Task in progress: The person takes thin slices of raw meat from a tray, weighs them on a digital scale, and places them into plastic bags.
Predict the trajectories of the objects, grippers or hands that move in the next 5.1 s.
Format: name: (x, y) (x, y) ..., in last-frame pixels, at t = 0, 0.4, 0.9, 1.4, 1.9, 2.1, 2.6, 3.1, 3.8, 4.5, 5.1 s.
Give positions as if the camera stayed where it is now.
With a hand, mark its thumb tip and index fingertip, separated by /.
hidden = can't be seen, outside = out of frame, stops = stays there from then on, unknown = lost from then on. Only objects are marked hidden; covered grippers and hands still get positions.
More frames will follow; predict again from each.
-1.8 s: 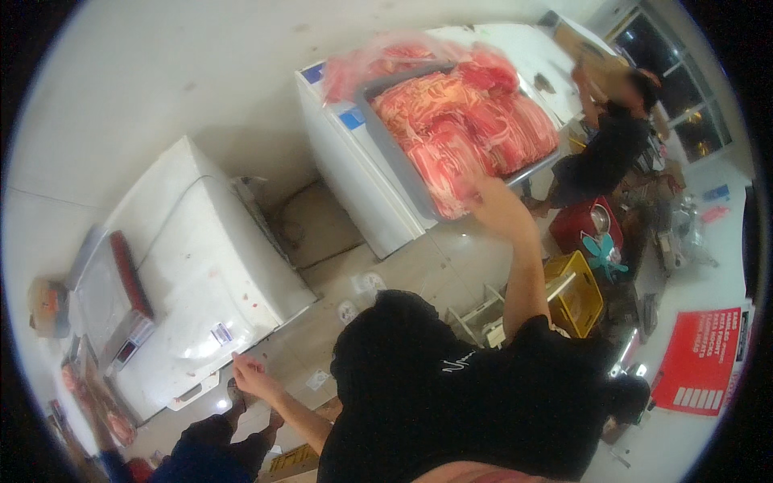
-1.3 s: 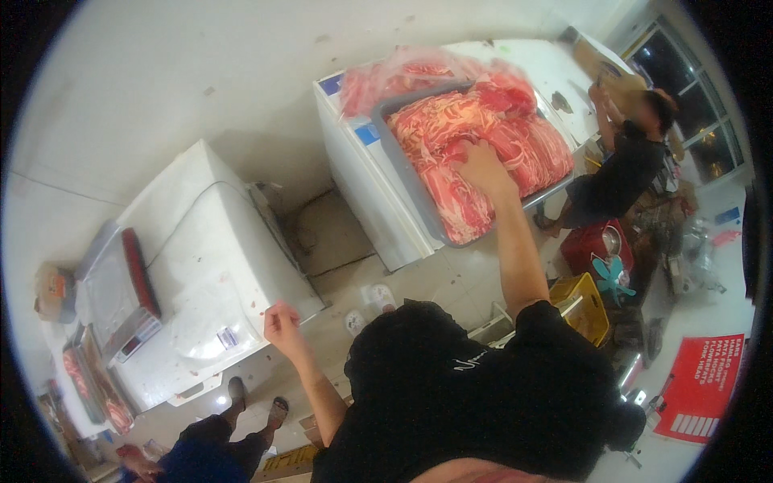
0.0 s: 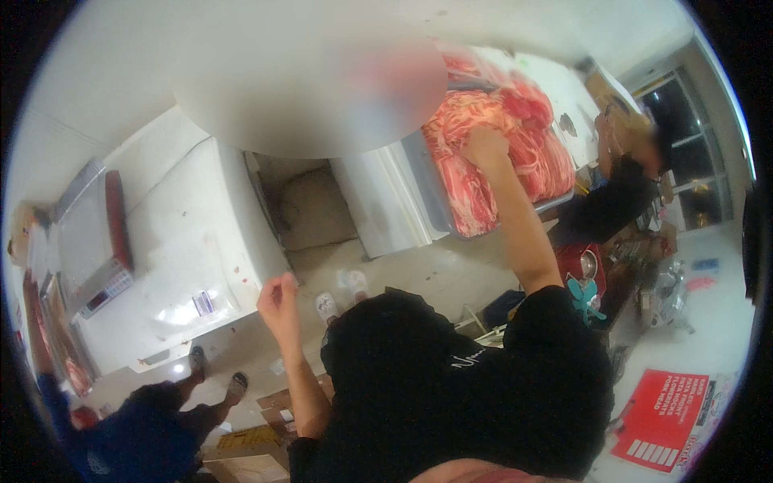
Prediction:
stack of raw meat slices: (486, 163) (512, 163) (474, 166) (482, 160) (489, 165) (488, 153) (471, 127) (504, 139) (482, 130) (493, 149) (383, 251)
left hand: (286, 277)/(291, 283) (299, 275)/(304, 280) (448, 182)/(463, 177) (461, 143)/(468, 137) (479, 140)/(479, 134) (470, 131)/(472, 122) (445, 107)/(448, 98) (506, 150)/(502, 117) (482, 106)/(474, 99) (481, 123)/(481, 122) (322, 212)/(333, 215)
right hand: (467, 143)/(480, 138) (535, 131)/(540, 110) (512, 176)/(521, 157) (496, 188)/(509, 166) (501, 168)/(511, 159) (523, 160)/(530, 152) (569, 157)/(583, 150) (522, 152)/(541, 136) (498, 180)/(491, 154) (507, 166)/(480, 137) (438, 230)/(386, 213)

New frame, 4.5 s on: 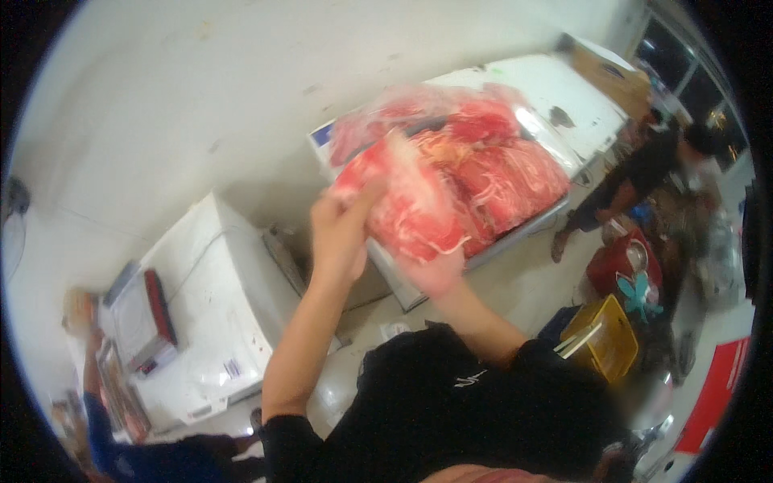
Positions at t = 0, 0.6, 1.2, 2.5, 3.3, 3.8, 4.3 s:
stack of raw meat slices: (405, 199) (336, 320) (269, 348) (269, 326) (274, 339) (263, 341) (261, 344)
left hand: (369, 186)/(372, 183) (279, 298)/(291, 297) (225, 341)/(241, 333) (248, 360)/(244, 359) (246, 355)/(240, 351) (257, 359)/(250, 353) (258, 355)/(252, 351)
right hand: (439, 206)/(395, 190) (378, 293)/(328, 289) (282, 320)/(247, 330) (270, 297)/(253, 315) (273, 309)/(256, 330) (261, 321)/(247, 327) (264, 328)/(251, 331)

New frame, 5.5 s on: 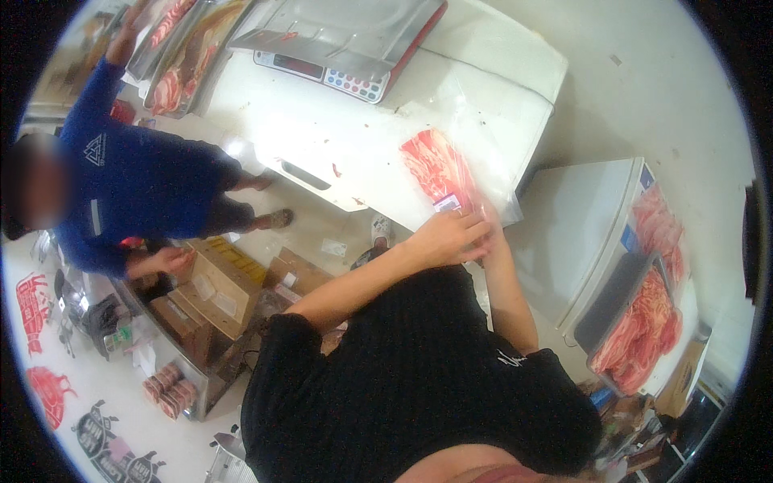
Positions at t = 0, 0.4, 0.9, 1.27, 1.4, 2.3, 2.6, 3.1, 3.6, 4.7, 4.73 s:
clear plastic bag with label: (449, 171) (446, 166) (440, 158) (441, 167) (440, 171) (441, 174) (444, 176) (440, 161) stops
stack of raw meat slices: (437, 169) (431, 159) (425, 153) (430, 161) stops
left hand: (483, 242)/(486, 227) (481, 236)/(492, 223) (460, 211)/(466, 202) (411, 142)/(416, 132) (414, 141)/(419, 132) (415, 143)/(422, 120) (418, 147)/(422, 120) (393, 135)/(387, 117) (497, 210)/(498, 205) (530, 252)/(532, 248) (528, 252)/(530, 249)
right hand: (474, 191)/(461, 180) (460, 176)/(448, 160) (451, 168)/(442, 149) (448, 176)/(453, 171) (451, 181)/(453, 181) (456, 186)/(464, 187) (465, 226)/(472, 214) (539, 281)/(541, 272) (617, 337)/(621, 335) (614, 325)/(622, 323) (614, 326)/(622, 323)

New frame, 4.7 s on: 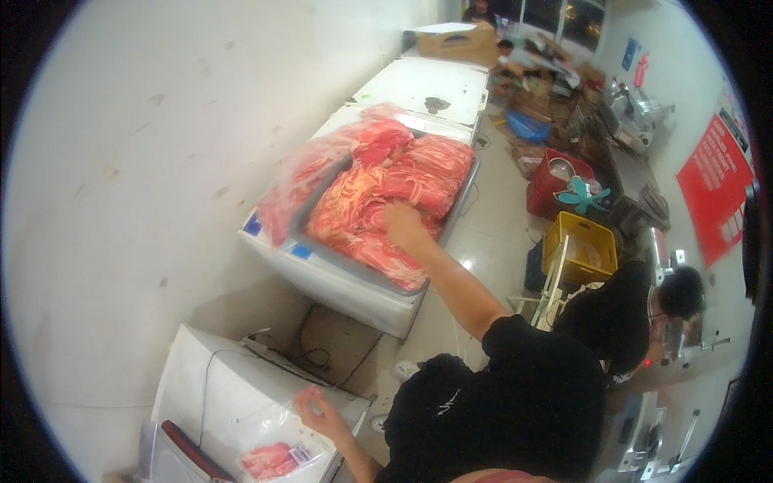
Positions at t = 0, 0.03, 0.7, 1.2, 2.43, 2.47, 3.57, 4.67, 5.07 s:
stack of raw meat slices: hidden hidden (395, 221) (404, 207) (379, 240) (379, 241) (386, 244) (333, 294) (343, 385)
left hand: (317, 392)/(314, 390) (318, 393)/(315, 390) (312, 404)/(309, 401) (327, 404)/(324, 402) (351, 381)/(349, 377) (351, 382)/(349, 379) (417, 293)/(411, 275) (291, 307)/(286, 289) (316, 408)/(302, 405)
right hand: (394, 227)/(390, 215) (394, 226)/(390, 214) (379, 218)/(380, 209) (397, 196)/(394, 180) (390, 258)/(390, 244) (391, 259)/(390, 244) (412, 231)/(392, 226) (365, 269)/(346, 264) (338, 356)/(323, 384)

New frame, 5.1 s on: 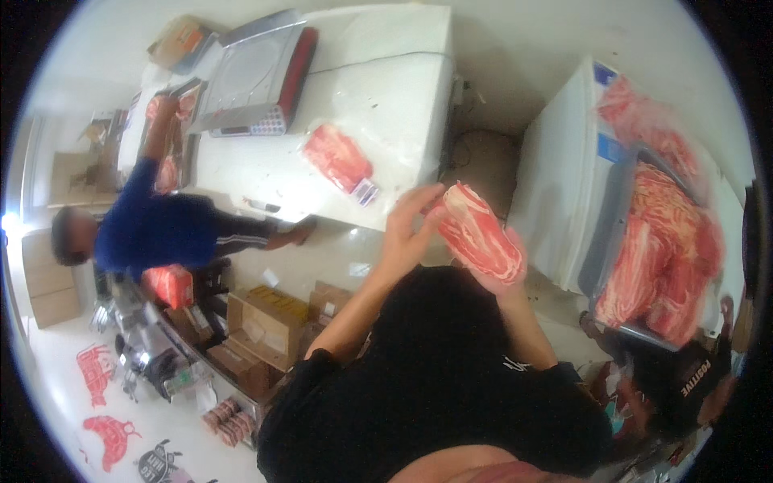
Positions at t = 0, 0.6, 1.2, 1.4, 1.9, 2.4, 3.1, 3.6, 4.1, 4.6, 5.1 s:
clear plastic bag with label: (348, 155) (357, 153) (360, 148) (358, 145) (380, 157) (377, 156) (355, 152) stops
stack of raw meat slices: (337, 158) (335, 156) (326, 161) (316, 151) (349, 168) (352, 164) (334, 156) stops
stack of raw meat slices: (478, 235) (444, 229) (390, 140) (384, 134) (378, 140) (376, 142) (358, 138) stops
left hand: (443, 212)/(440, 192) (395, 201)/(393, 195) (397, 209)/(396, 201) (361, 170)/(361, 162) (337, 143)/(335, 129) (333, 142)/(332, 127) (362, 175)/(360, 167) (436, 206)/(437, 198) (454, 223)/(455, 216) stops
right hand: (515, 225)/(472, 210) (466, 239)/(441, 217) (393, 137)/(384, 135) (385, 134)/(374, 131) (417, 150)/(400, 141) (463, 216)/(462, 198) (624, 271)/(648, 268) (627, 260)/(643, 264) (628, 260)/(640, 263) (632, 251)/(649, 245) (627, 250)/(635, 253)

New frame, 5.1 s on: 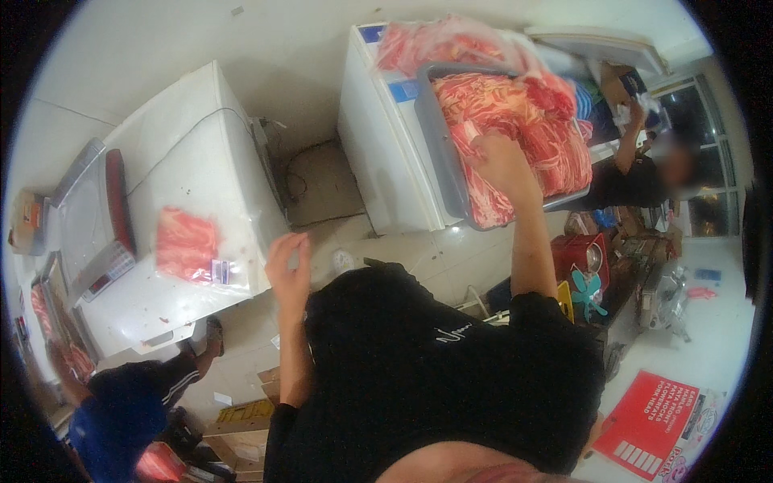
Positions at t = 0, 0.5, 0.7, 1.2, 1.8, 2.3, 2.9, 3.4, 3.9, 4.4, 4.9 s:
stack of raw meat slices: hidden hidden (487, 154) (545, 155) (586, 189) (465, 139) (360, 169) (346, 195) (320, 213) (313, 251) (301, 259)
left hand: (305, 243)/(303, 239) (308, 243)/(307, 238) (307, 245)/(305, 241) (325, 237)/(324, 231) (492, 176)/(495, 153) (480, 148)/(475, 130) (345, 169)/(357, 156) (344, 182)/(340, 166) (288, 200)/(290, 196) (247, 247)/(242, 246) (246, 259)/(241, 258)
right hand: (470, 158)/(481, 154) (472, 153)/(475, 135) (478, 151)/(478, 139) (557, 141)/(560, 129) (603, 191)/(605, 186) (468, 162)/(480, 126) (379, 169)/(383, 138) (360, 181)/(361, 159) (386, 171)/(318, 181) (360, 251)/(314, 230) (337, 265)/(296, 241)

